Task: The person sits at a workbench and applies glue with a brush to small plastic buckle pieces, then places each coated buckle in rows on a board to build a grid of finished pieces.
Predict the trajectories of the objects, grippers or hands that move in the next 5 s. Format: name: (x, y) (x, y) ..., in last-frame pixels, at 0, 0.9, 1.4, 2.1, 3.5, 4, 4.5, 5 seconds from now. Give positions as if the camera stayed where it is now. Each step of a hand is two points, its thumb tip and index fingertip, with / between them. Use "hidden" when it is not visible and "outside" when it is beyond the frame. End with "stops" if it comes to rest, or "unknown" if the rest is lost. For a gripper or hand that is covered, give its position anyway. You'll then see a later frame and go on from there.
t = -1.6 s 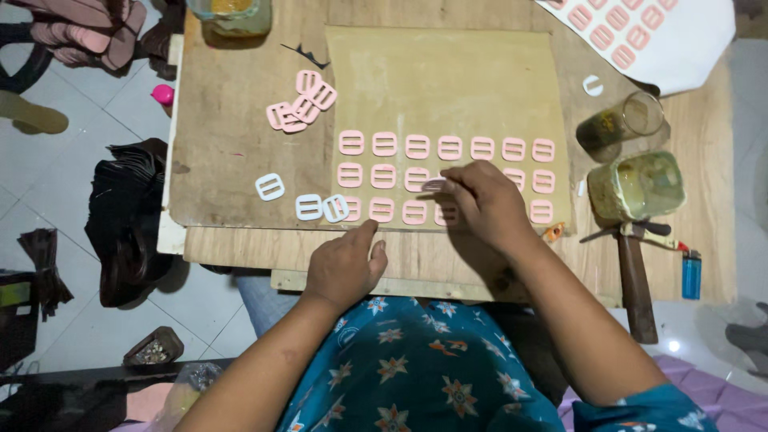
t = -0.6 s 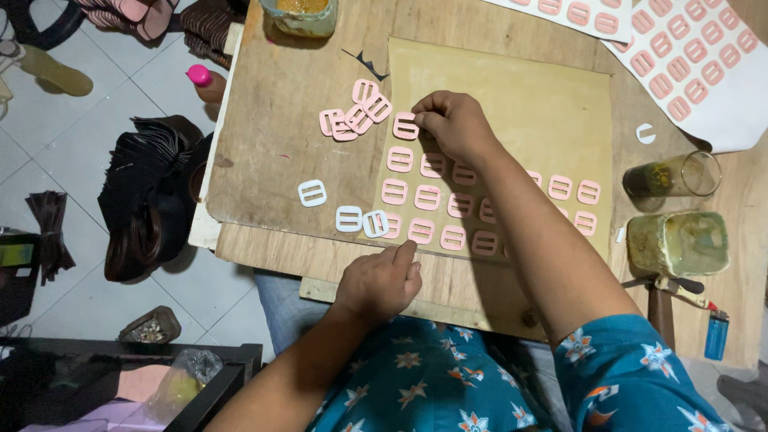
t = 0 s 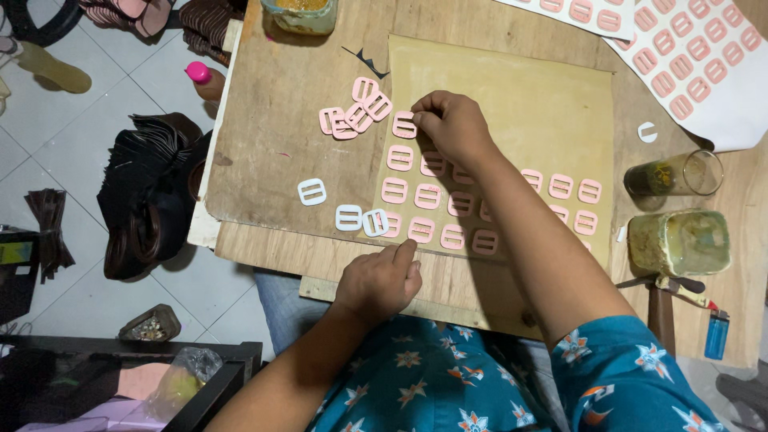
pink buckle with white back: (376, 222) (374, 223) (421, 176) (437, 127) stops
pink buckle with white back: (348, 217) (348, 217) (348, 217) (348, 217) (348, 217) (348, 217) (374, 197) (474, 132)
left hand: (413, 268)/(410, 244) (411, 265)/(403, 257) (409, 264)/(407, 241) (410, 266)/(405, 242) (410, 266)/(405, 242) (409, 265)/(403, 248) (406, 264)/(397, 256) (407, 261)/(404, 239)
right hand: (419, 116)/(419, 115) (378, 225)/(375, 208) (432, 177)/(433, 169) (451, 119)/(450, 120) (444, 123)/(449, 125) (384, 185)/(382, 172) (373, 202)/(385, 188) (486, 133)/(494, 121)

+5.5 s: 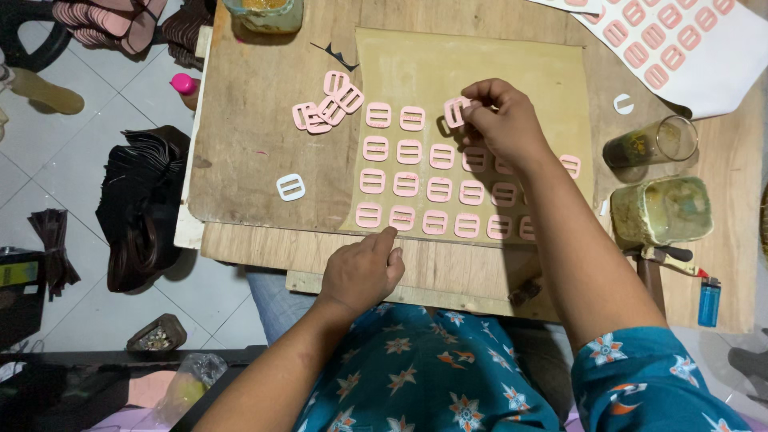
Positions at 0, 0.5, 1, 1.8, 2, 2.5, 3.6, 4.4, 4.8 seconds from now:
pink buckle with white back: (456, 112) (448, 119) (446, 122) (443, 123) (440, 118) (446, 123) stops
pink buckle with white back: (290, 187) (290, 187) (290, 187) (290, 187) (290, 187) (285, 190) (479, 121) stops
left hand: (395, 253)/(390, 231) (395, 254)/(390, 231) (396, 254)/(391, 231) (395, 254)/(390, 231) (396, 254)/(391, 230) (393, 264)/(386, 255) (396, 249)/(390, 229) stops
right hand: (468, 108)/(464, 98) (462, 111)/(456, 107) (458, 111)/(450, 111) (452, 116)/(448, 110) (443, 131)/(437, 125) (303, 228)/(297, 209) (494, 121)/(500, 110) (481, 111)/(481, 98) (479, 109)/(477, 98)

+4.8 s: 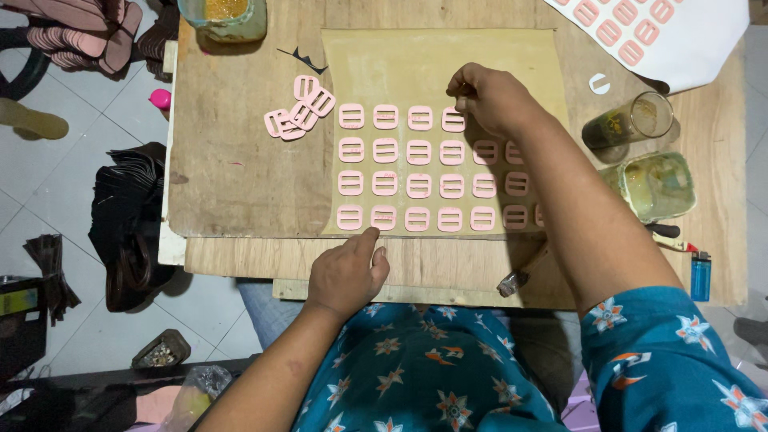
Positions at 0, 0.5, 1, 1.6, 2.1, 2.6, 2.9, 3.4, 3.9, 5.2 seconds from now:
pink buckle with white back: (454, 119) (454, 118) (452, 119) (451, 120) (446, 113) (431, 171) stops
orange-handled glue brush: (528, 265) (528, 265) (528, 265) (528, 265) (528, 265) (528, 265) (528, 265) (535, 254) (566, 237) (564, 237)
tan backing sheet: (443, 128) (443, 128) (443, 128) (443, 128) (443, 128) (443, 128) (443, 128) (444, 129) (435, 156) (421, 180)
left hand: (380, 252)/(374, 231) (380, 252)/(374, 231) (380, 253)/(373, 231) (380, 253)/(373, 231) (382, 251)/(376, 231) (385, 251)/(376, 248) (385, 254)/(380, 239) (414, 241)/(417, 198) (390, 258)/(391, 232) (461, 255)/(465, 208)
right hand: (458, 102)/(455, 90) (460, 99)/(459, 93) (458, 100)/(457, 95) (459, 104)/(462, 96) (439, 126)/(446, 127) (319, 145)/(313, 105) (404, 217)/(404, 194) (513, 242)/(563, 221) (547, 239)/(546, 217) (462, 225)/(499, 181)

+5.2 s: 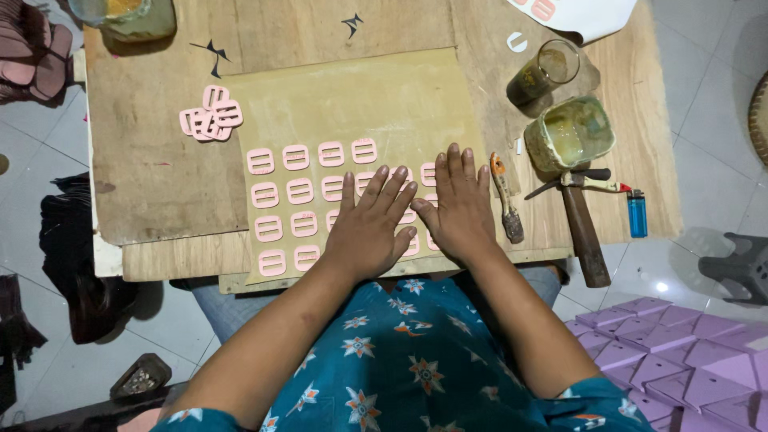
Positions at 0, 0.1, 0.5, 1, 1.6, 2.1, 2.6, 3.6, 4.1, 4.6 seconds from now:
pink buckle with white back: hidden hidden hidden hidden hidden hidden hidden (280, 194) (284, 202) (342, 216)
orange-handled glue brush: (505, 198) (505, 198) (505, 198) (505, 198) (505, 198) (505, 198) (507, 187) (628, 117) (530, 185) (407, 223)
left hand: (414, 231)/(412, 184) (413, 233)/(411, 185) (390, 235)/(381, 182) (344, 234)/(332, 180) (321, 218)/(293, 171) (323, 219)/(299, 171) (231, 140)/(216, 105) (264, 189)/(272, 175) (286, 209)/(271, 179) (341, 220)/(325, 192)
right hand: (414, 201)/(443, 154) (414, 202)/(442, 154) (396, 209)/(422, 159) (341, 233)/(350, 177) (309, 194)/(311, 142) (342, 180)/(356, 128) (512, 203)/(532, 186) (605, 132)/(643, 119) (506, 186)/(508, 174) (399, 230)/(395, 210)

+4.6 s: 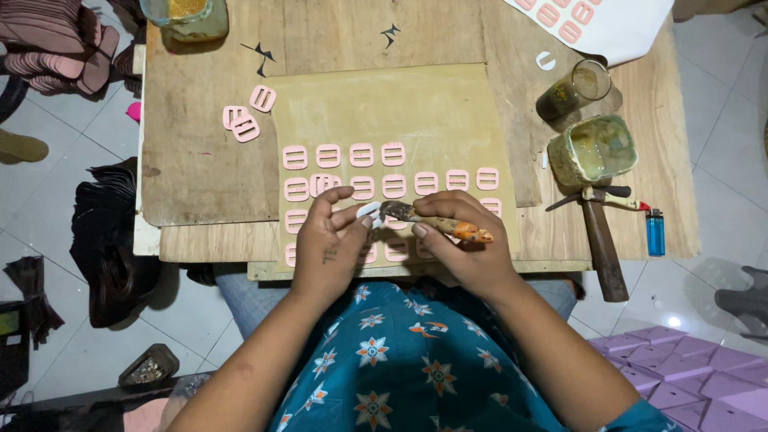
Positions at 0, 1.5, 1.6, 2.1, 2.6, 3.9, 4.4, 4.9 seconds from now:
pink buckle with white back: (371, 214) (373, 219) (379, 226) (377, 239) stops
pink buckle with white back: (323, 185) (323, 185) (323, 185) (323, 185) (323, 185) (377, 216) (384, 228) (382, 225)
orange-handled glue brush: (436, 223) (434, 232) (457, 219) (470, 222) (467, 225) (419, 240) (428, 251) (636, 144)
left hand: (365, 221)/(351, 193) (360, 222)/(357, 200) (363, 226)/(361, 205) (360, 238)/(363, 226) (334, 230)/(329, 204) (369, 221)/(378, 213) (367, 225)/(375, 226) (367, 230)/(374, 227)
right hand: (423, 232)/(421, 212) (418, 235)/(420, 224) (440, 216)/(443, 210) (455, 222)/(454, 222) (451, 226)/(451, 222) (412, 251)/(411, 233) (425, 265)/(416, 249) (620, 145)/(637, 139)

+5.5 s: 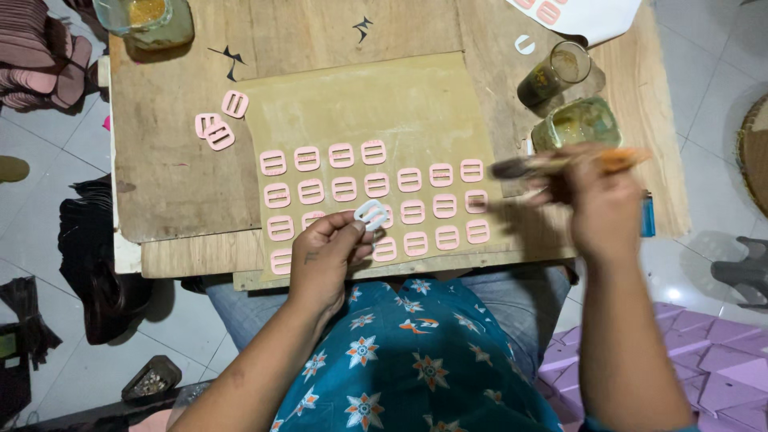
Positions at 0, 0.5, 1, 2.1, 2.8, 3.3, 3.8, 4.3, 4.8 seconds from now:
pink buckle with white back: (371, 215) (375, 216) (377, 211) (393, 223) (428, 171) (412, 147) (413, 149) (412, 149) (407, 147)
orange-handled glue brush: (570, 163) (447, 224) (417, 247) (442, 208) (462, 157) (441, 129) (441, 129) (436, 132) (421, 146)
left hand: (358, 225)/(361, 218) (363, 226)/(368, 220) (365, 225)/(371, 219) (381, 252)/(384, 231) (341, 240)/(337, 225) (345, 246)/(337, 220) (347, 246)/(337, 220) (354, 252)/(345, 225) (361, 258)/(357, 229)
right hand: (573, 159)/(558, 157) (439, 231)/(440, 215) (411, 257)/(412, 240) (415, 227)/(417, 222) (444, 176)/(455, 162) (424, 151)/(433, 143) (425, 151)/(432, 142) (426, 152)/(430, 144) (414, 158)/(418, 142)

